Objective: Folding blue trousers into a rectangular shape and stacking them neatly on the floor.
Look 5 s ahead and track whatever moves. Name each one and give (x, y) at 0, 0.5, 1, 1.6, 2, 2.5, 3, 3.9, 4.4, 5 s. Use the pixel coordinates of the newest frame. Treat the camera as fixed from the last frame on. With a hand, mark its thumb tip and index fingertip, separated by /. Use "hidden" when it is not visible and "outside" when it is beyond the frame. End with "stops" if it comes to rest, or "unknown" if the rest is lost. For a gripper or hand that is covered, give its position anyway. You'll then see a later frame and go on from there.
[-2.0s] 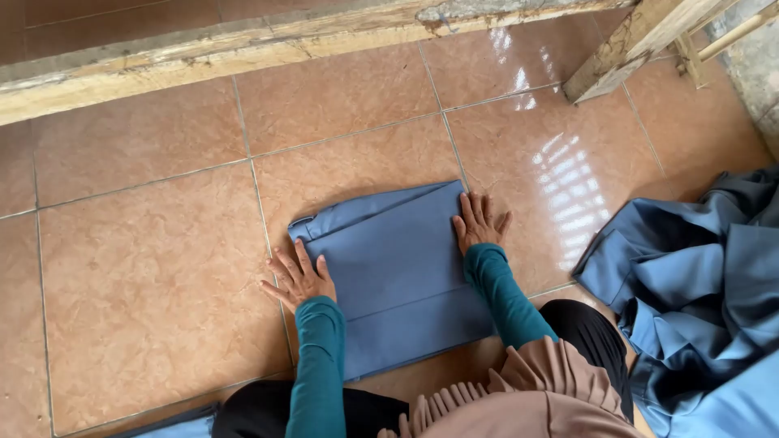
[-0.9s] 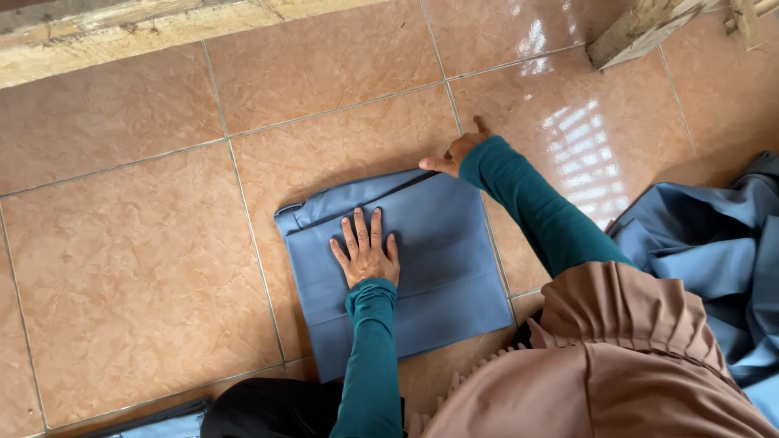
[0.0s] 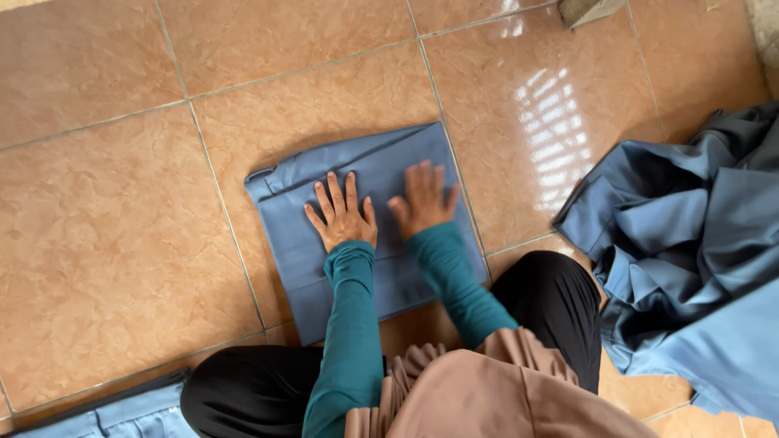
blue trousers: (368, 229) (368, 229) (368, 229) (373, 236) (385, 240) (301, 292) (343, 236) (354, 229) stops
left hand: (366, 200)/(349, 174) (366, 198)/(347, 174) (389, 272)/(372, 247) (320, 280)/(278, 273) (339, 286)/(310, 281) (278, 352)/(240, 336) (400, 312)/(408, 332) (422, 322)/(402, 295) (425, 315)/(410, 285) (293, 252)/(268, 236)
right hand: (392, 202)/(411, 169) (440, 226)/(462, 202) (440, 227)/(462, 202) (443, 230)/(470, 204) (416, 325)/(420, 266) (391, 285)/(386, 258) (417, 284)/(425, 244) (424, 220)/(433, 207) (435, 192)/(440, 193) (398, 215)/(408, 187)

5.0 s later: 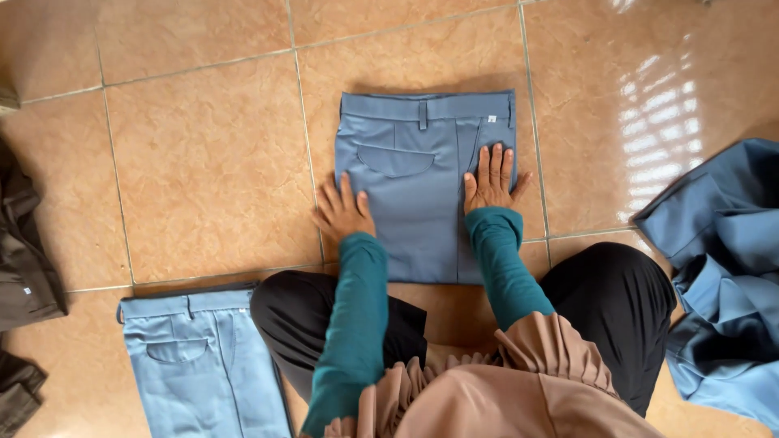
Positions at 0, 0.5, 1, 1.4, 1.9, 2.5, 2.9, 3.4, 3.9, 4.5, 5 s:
blue trousers: (425, 187) (425, 187) (425, 187) (425, 187) (437, 189) (437, 187) (422, 188) (237, 242) (224, 365) (224, 367) (202, 382)
left hand: (363, 193)/(344, 174) (474, 253)/(465, 223) (402, 229)/(386, 208) (404, 231)/(386, 210) (391, 203)/(348, 191) (387, 197)/(367, 196) (362, 184)/(343, 177) (176, 248)/(157, 245) (184, 379)/(174, 383) (185, 390)/(147, 395) (241, 365)/(211, 372)
right hand: (468, 174)/(485, 149) (470, 177)/(486, 150) (446, 198)/(463, 167) (474, 218)/(495, 191) (488, 202)/(530, 170) (484, 193)/(506, 190) (461, 180)/(482, 174) (265, 242)/(284, 229) (249, 379)/(269, 349) (272, 392)/(293, 359) (219, 363)/(201, 334)

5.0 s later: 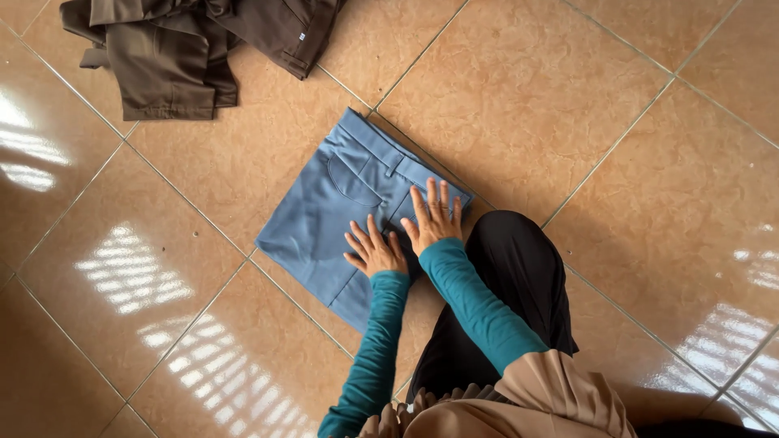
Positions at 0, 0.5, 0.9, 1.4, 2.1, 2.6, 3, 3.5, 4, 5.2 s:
left hand: (394, 235)/(369, 218) (400, 236)/(374, 220) (403, 237)/(377, 220) (471, 193)/(448, 167) (640, 251)/(646, 213) outside outside outside outside outside
right hand: (403, 221)/(413, 187) (403, 231)/(407, 198) (405, 231)/(409, 199) (475, 187)/(497, 155) (645, 242)/(681, 233) outside outside outside outside outside

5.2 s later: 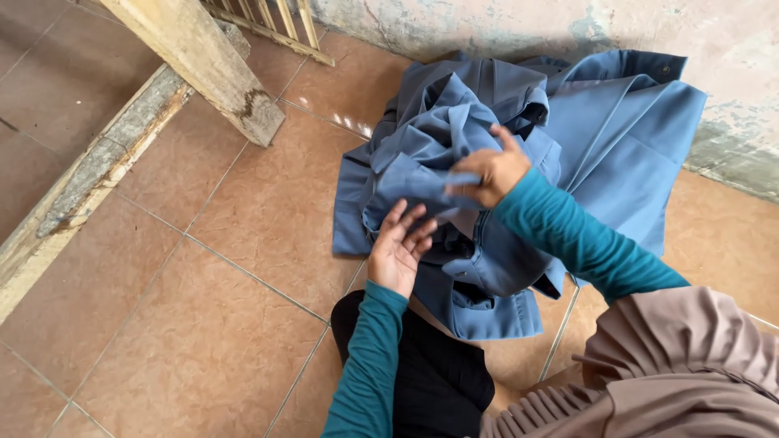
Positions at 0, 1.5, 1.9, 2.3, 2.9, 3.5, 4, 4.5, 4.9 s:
blue trousers: (444, 170) (391, 209) (334, 236) (272, 296) (224, 360) (222, 364) (176, 426) outside outside
left hand: (402, 225)/(405, 202) (296, 257)/(274, 264) (205, 335)/(182, 359) outside outside outside outside outside/(245, 417) outside/(194, 435)
right hand: (444, 192)/(450, 172) (395, 296)/(365, 267) (363, 269)/(344, 268) (304, 334)/(286, 322) (240, 410)/(229, 401) (285, 374)/(281, 371) (289, 386)/(258, 381) (303, 364)/(273, 361) (252, 318)/(215, 326)

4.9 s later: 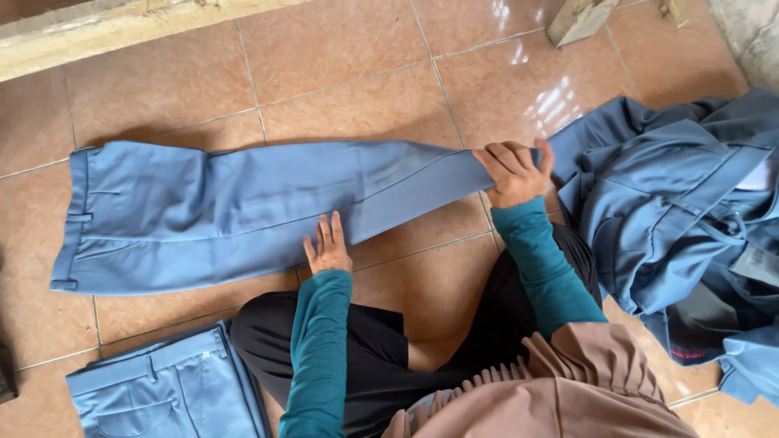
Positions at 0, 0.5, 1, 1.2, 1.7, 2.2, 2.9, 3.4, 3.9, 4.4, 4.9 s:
blue trousers: (286, 209) (285, 222) (295, 220) (313, 207) (334, 198) (363, 218) (337, 221) stops
left hand: (336, 255)/(336, 216) (333, 286)/(331, 248) (351, 248)/(345, 225) (364, 246)/(359, 222) (389, 255)/(385, 228) (478, 292)/(482, 269) (370, 239)/(350, 224) (388, 232)/(376, 210) (379, 203)/(359, 184) (374, 189)/(356, 167) (407, 230)/(396, 209)
right hand: (501, 174)/(474, 154) (492, 214)/(494, 199) (480, 188)/(498, 181) (508, 185)/(524, 175) (533, 167)/(542, 149) (493, 171)/(502, 146) (443, 217)/(456, 197) (415, 224)/(417, 201) (471, 181)/(490, 163) (480, 174)/(498, 155) (466, 218)/(480, 199)

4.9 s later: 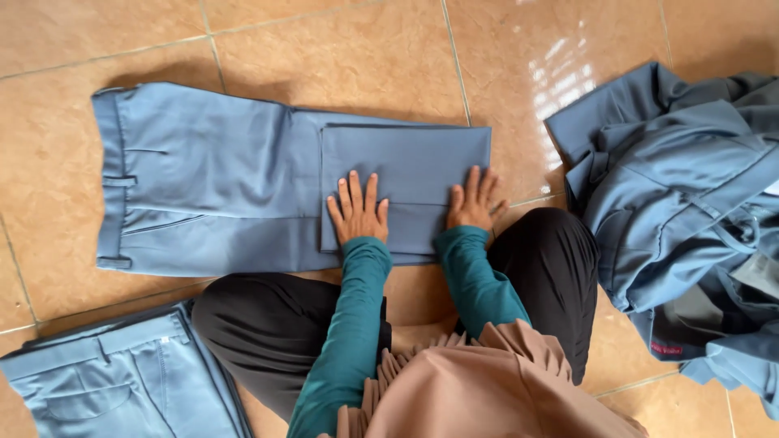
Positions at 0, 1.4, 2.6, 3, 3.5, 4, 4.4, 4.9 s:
blue trousers: (298, 189) (347, 229) (380, 183) (379, 183) (379, 183) (373, 181) stops
left hand: (387, 200)/(375, 174) (441, 282)/(436, 254) (352, 184)/(347, 185) (309, 211)/(305, 209) (327, 240)/(290, 213) (349, 204)/(332, 182) (346, 202)/(326, 177) (342, 195)/(326, 168)
right hand: (454, 188)/(472, 167) (451, 189)/(463, 164) (440, 208)/(450, 178) (430, 211)/(444, 180) (440, 189)/(446, 159) (393, 196)/(394, 169) (360, 204)/(355, 175) (393, 137)/(399, 104)

